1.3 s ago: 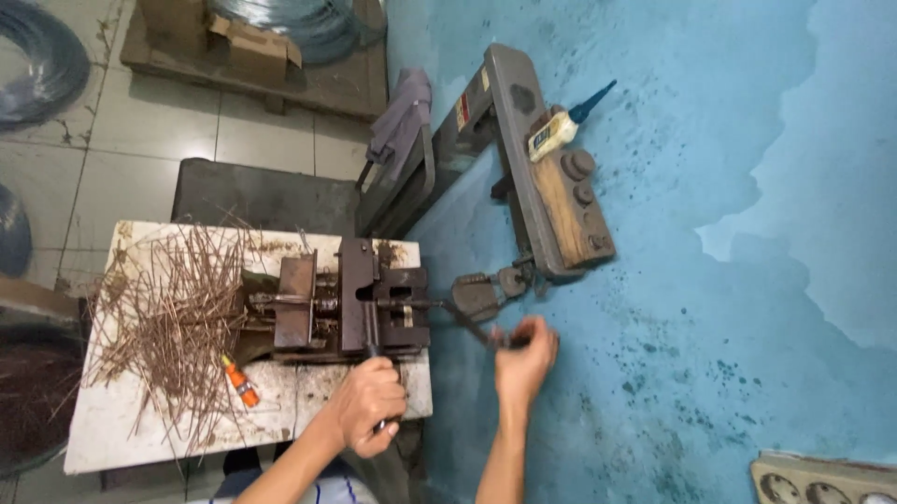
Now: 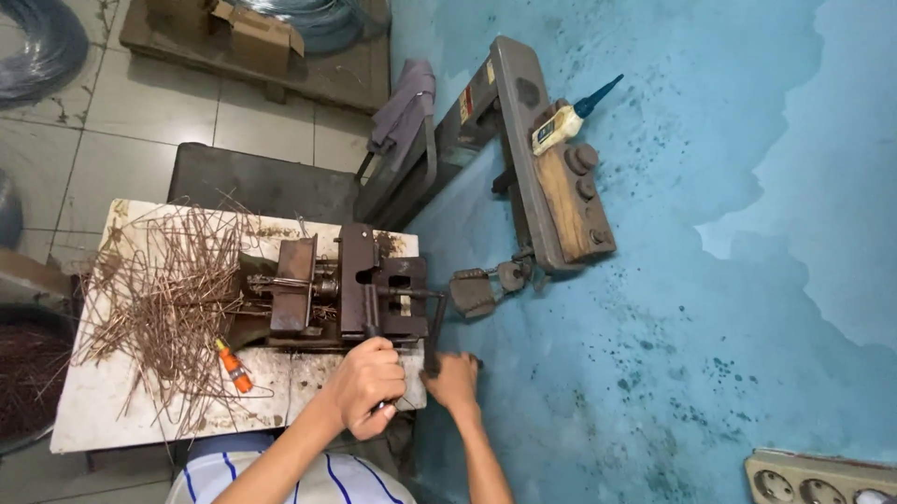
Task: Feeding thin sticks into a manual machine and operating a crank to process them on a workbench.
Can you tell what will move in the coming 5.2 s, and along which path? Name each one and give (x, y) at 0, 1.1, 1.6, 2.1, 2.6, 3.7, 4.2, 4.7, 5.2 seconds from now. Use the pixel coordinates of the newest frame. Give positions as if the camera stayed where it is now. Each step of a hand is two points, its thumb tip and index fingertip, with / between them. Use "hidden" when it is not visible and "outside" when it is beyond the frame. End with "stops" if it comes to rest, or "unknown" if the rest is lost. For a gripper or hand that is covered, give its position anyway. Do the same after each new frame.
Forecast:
metal crank handle: (435, 336) (470, 283) (455, 351) (429, 339) (433, 320) stops
hinged metal clamp lever with black handle: (370, 311) (368, 319) (361, 321) (373, 160) (359, 151) stops
left hand: (397, 406)/(385, 404) (379, 388)/(390, 335) (347, 338)/(367, 280) (370, 170)/(363, 186) (347, 148)/(341, 171) (224, 290)/(205, 270) (217, 275)/(221, 264) (195, 282)/(187, 263) (176, 327)/(157, 303)
right hand: (422, 372)/(431, 372) (493, 268)/(499, 276) (470, 381)/(469, 383) (417, 353)/(427, 344) (445, 299)/(431, 320) (462, 300)/(459, 297) (463, 299)/(461, 297) (465, 298)/(440, 310) (463, 300)/(461, 297)

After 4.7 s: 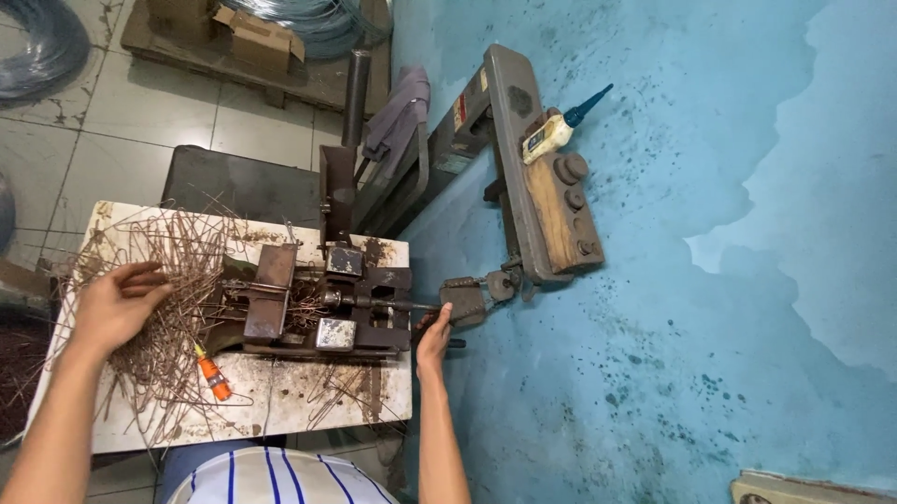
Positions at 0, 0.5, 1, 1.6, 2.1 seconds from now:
left hand: (170, 288)/(163, 269) (151, 334)/(132, 308) (193, 359)/(182, 326) (158, 307)/(149, 299) (162, 300)/(157, 294)
right hand: (451, 307)/(425, 319) (448, 310)/(448, 307) (450, 308)/(420, 319) stops

